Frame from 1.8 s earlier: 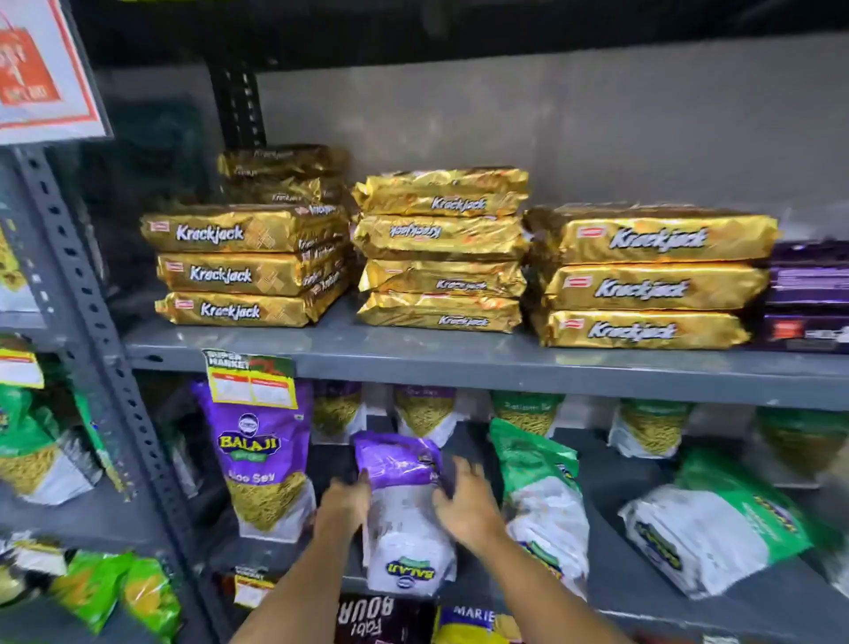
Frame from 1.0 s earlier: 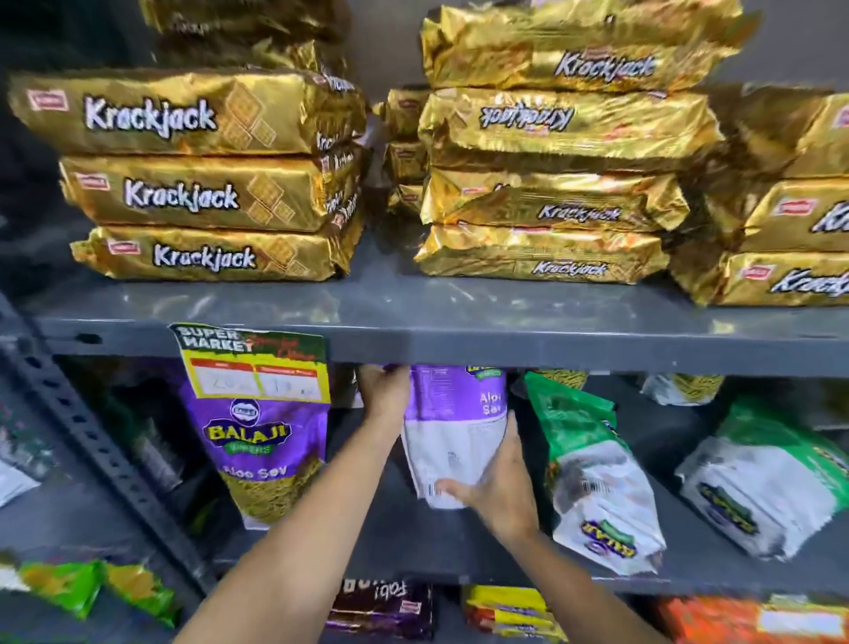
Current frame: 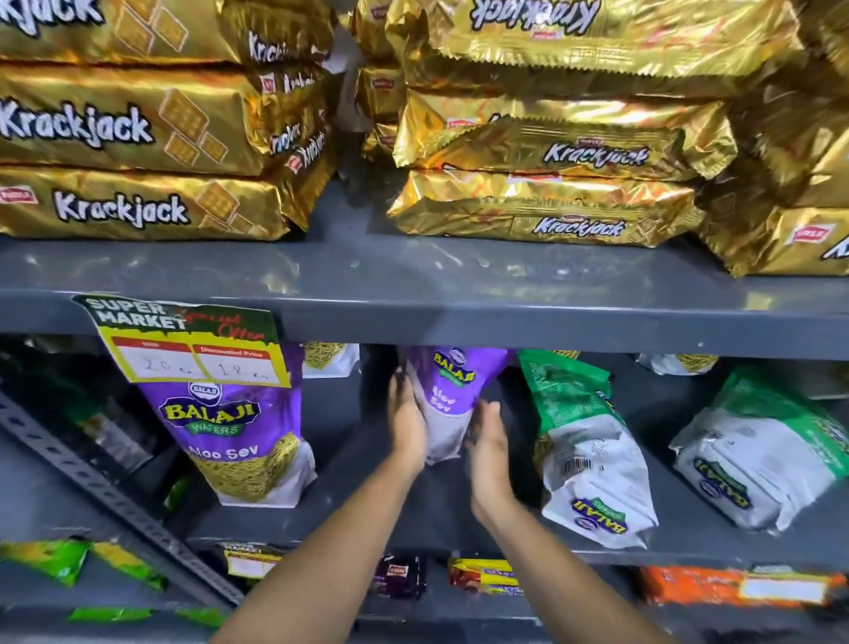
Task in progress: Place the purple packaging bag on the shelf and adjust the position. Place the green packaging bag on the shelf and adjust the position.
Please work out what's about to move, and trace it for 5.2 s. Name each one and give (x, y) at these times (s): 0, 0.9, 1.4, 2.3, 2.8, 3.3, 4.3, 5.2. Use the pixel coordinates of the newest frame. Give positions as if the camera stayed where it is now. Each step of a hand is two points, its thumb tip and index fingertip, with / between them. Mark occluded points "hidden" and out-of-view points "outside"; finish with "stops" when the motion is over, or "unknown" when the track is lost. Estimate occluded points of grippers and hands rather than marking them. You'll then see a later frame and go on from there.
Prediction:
purple Balaji Aloo Sev bag: (448, 394) (435, 379) (440, 381) (426, 404) stops
green Balaji Ratlami Sev bag: (588, 449) (588, 449) (588, 449) (588, 449) (579, 438) (591, 404) (617, 407) (589, 407)
left hand: (413, 373)/(415, 365) (468, 450)/(400, 378) (447, 457)/(409, 387) (544, 524)/(507, 485) (581, 499)/(563, 476) (584, 471)/(539, 409) (576, 367)/(554, 352) (577, 484)/(558, 464)
right hand: (489, 405)/(455, 403) (469, 369)/(474, 360) (503, 349)/(501, 352) (633, 401)/(622, 408) (615, 366)/(619, 366) (672, 326)/(683, 309) (613, 462)/(629, 405) (623, 388)/(617, 378)

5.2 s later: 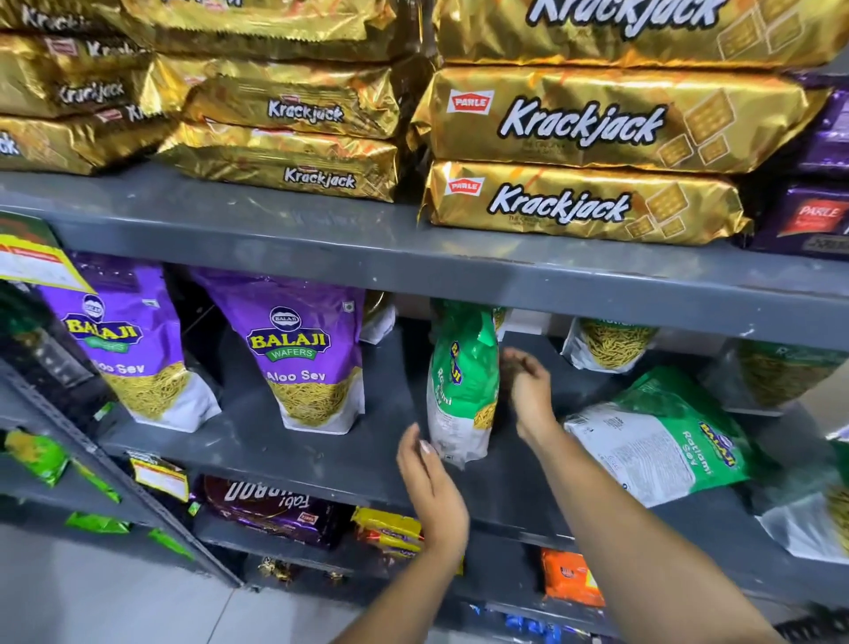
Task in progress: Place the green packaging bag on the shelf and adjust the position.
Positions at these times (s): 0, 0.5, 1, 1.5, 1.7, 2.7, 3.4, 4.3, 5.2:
green Balaji Ratlami Sev bag: (463, 380) (455, 363) stops
green Balaji Ratlami Sev bag: (657, 441) (657, 441) (657, 441) (643, 448) (651, 449) (617, 397) (620, 406) (629, 390) (693, 427)
left hand: (420, 443)/(417, 426) (415, 373)/(420, 371) (408, 408)/(404, 406) (650, 408)/(604, 416) (631, 422)/(595, 432) (574, 416)/(564, 412) (568, 413)/(560, 395) (567, 365)/(599, 368) (593, 429)/(582, 423)
right hand: (503, 367)/(494, 355) (499, 395)/(480, 392) (506, 437)/(510, 416) (680, 483)/(677, 489) (670, 463)/(682, 474) (714, 399)/(675, 393) (708, 403)/(698, 389) (712, 381)/(715, 378) outside/(837, 460)

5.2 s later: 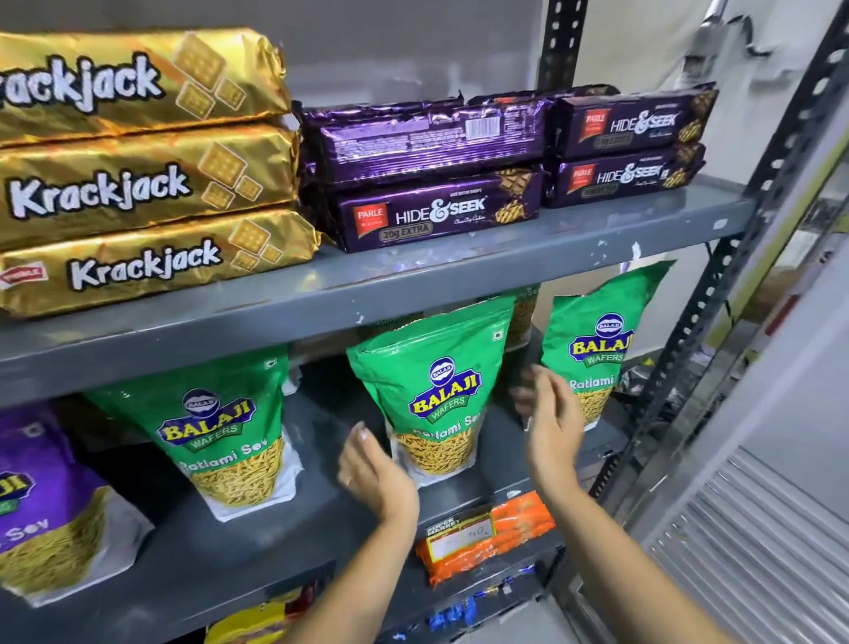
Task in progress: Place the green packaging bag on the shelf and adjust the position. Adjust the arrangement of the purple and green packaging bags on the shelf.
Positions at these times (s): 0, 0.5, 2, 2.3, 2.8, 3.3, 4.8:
purple Balaji Aloo Sev bag: (46, 505) (46, 505) (46, 505) (46, 505) (46, 505) (46, 505) outside
green Balaji Ratlami Sev bag: (216, 432) (216, 432) (216, 432) (216, 432) (219, 431) (221, 452) (267, 447)
green Balaji Ratlami Sev bag: (438, 392) (438, 392) (447, 389) (460, 387) stops
left hand: (367, 428)/(371, 424) (590, 358)/(560, 356) (440, 474)/(415, 426) (442, 482)/(402, 427) (293, 479)/(178, 455) (302, 507)/(194, 484) (51, 600)/outside
right hand: (537, 380)/(525, 370) (546, 418)/(592, 386) (461, 451)/(480, 404) (475, 456)/(512, 405) (283, 385)/(287, 368) (293, 381)/(276, 372) (28, 482)/(26, 486)

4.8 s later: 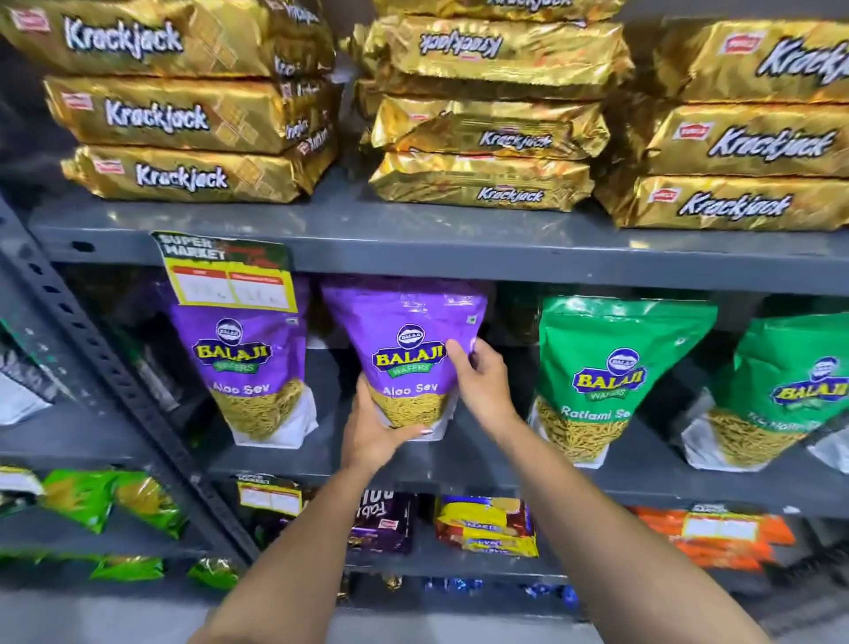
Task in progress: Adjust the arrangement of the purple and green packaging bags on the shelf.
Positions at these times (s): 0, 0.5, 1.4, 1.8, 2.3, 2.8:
purple Balaji Aloo Sev bag: (409, 359) (410, 372) (396, 371) (396, 371) (408, 372) (422, 373)
left hand: (434, 433)/(378, 369) (423, 464)/(355, 393) (299, 430)/(219, 397) (295, 434)/(241, 413) (419, 432)/(363, 380) (433, 431)/(375, 379)
right hand: (448, 346)/(444, 349) (461, 382)/(482, 368) (296, 348)/(291, 367) (364, 449)/(358, 431) (445, 406)/(463, 382) (462, 413)/(478, 383)

